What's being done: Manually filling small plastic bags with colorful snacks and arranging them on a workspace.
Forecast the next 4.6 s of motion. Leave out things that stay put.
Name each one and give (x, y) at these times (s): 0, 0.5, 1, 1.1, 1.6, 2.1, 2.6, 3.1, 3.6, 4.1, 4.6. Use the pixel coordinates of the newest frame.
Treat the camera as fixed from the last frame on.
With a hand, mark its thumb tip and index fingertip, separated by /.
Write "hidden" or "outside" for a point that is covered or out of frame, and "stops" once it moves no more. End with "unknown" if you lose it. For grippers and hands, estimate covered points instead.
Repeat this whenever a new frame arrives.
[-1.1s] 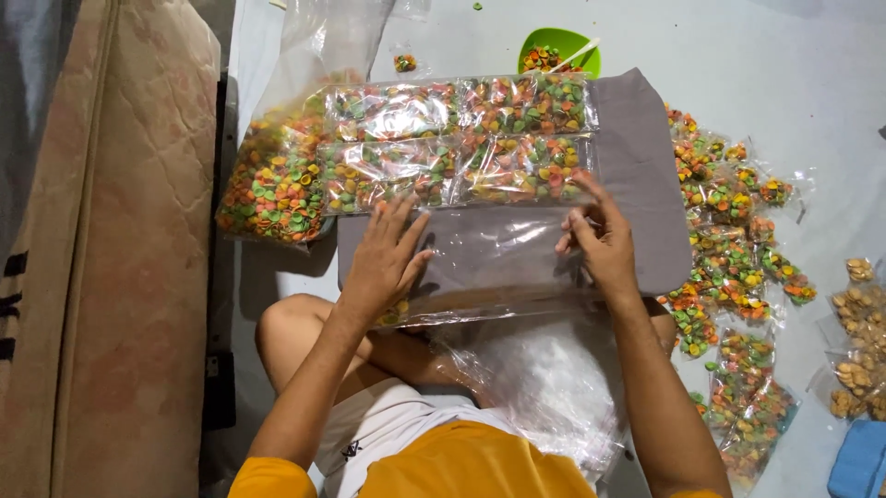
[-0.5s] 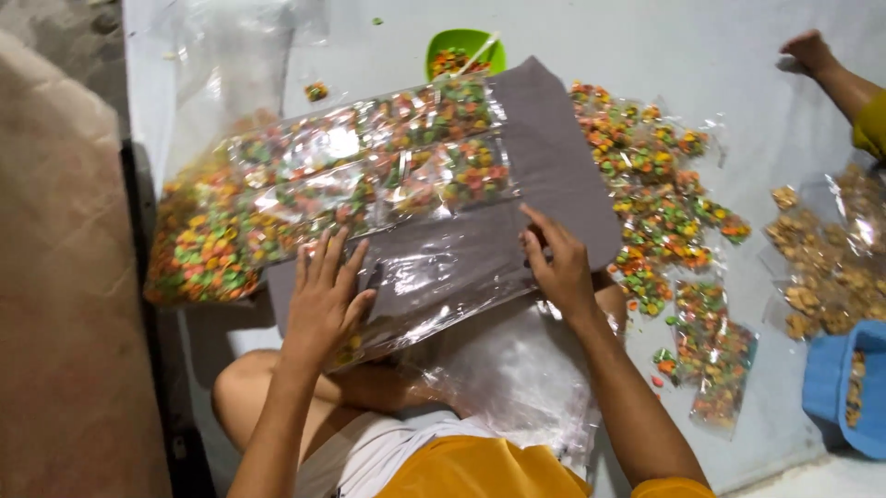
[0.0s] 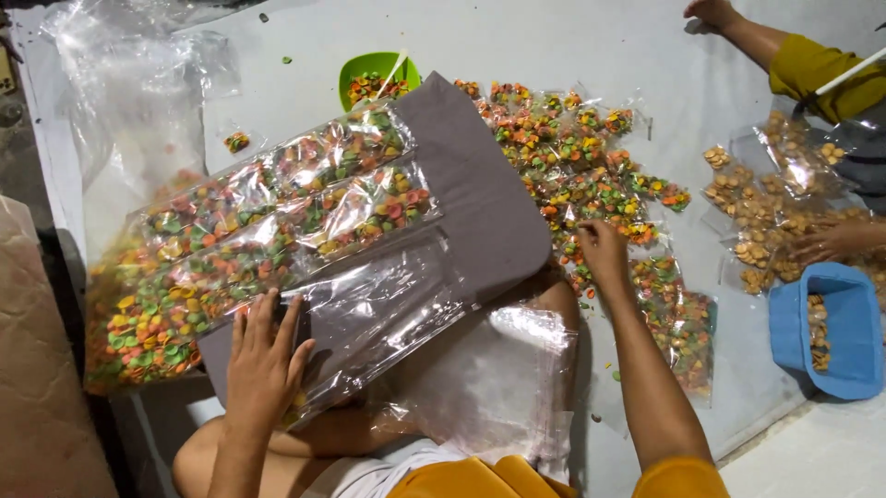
small clear packet of colorful snacks: hidden hidden (565, 181) (571, 180) (498, 274) (408, 308) (403, 308) (398, 330) (397, 330) (408, 333) (404, 346)
left hand: (313, 342)/(296, 295) (295, 348)/(283, 306) (288, 360)/(276, 321) (290, 359)/(279, 322) (474, 352)/(445, 294) (414, 328)/(402, 321) (393, 320)/(389, 319) (405, 349)/(389, 305) (404, 343)/(394, 320) (414, 349)/(406, 330) (417, 367)/(385, 325)
right hand: (580, 234)/(577, 226) (526, 192)/(524, 164) (573, 173)/(570, 163) (583, 176)/(579, 168) (503, 282)/(495, 251) (412, 323)/(406, 282) (405, 322)/(396, 286) (403, 342)/(387, 305) (412, 335)/(407, 315) (422, 337)/(418, 304) (421, 351)/(409, 339)

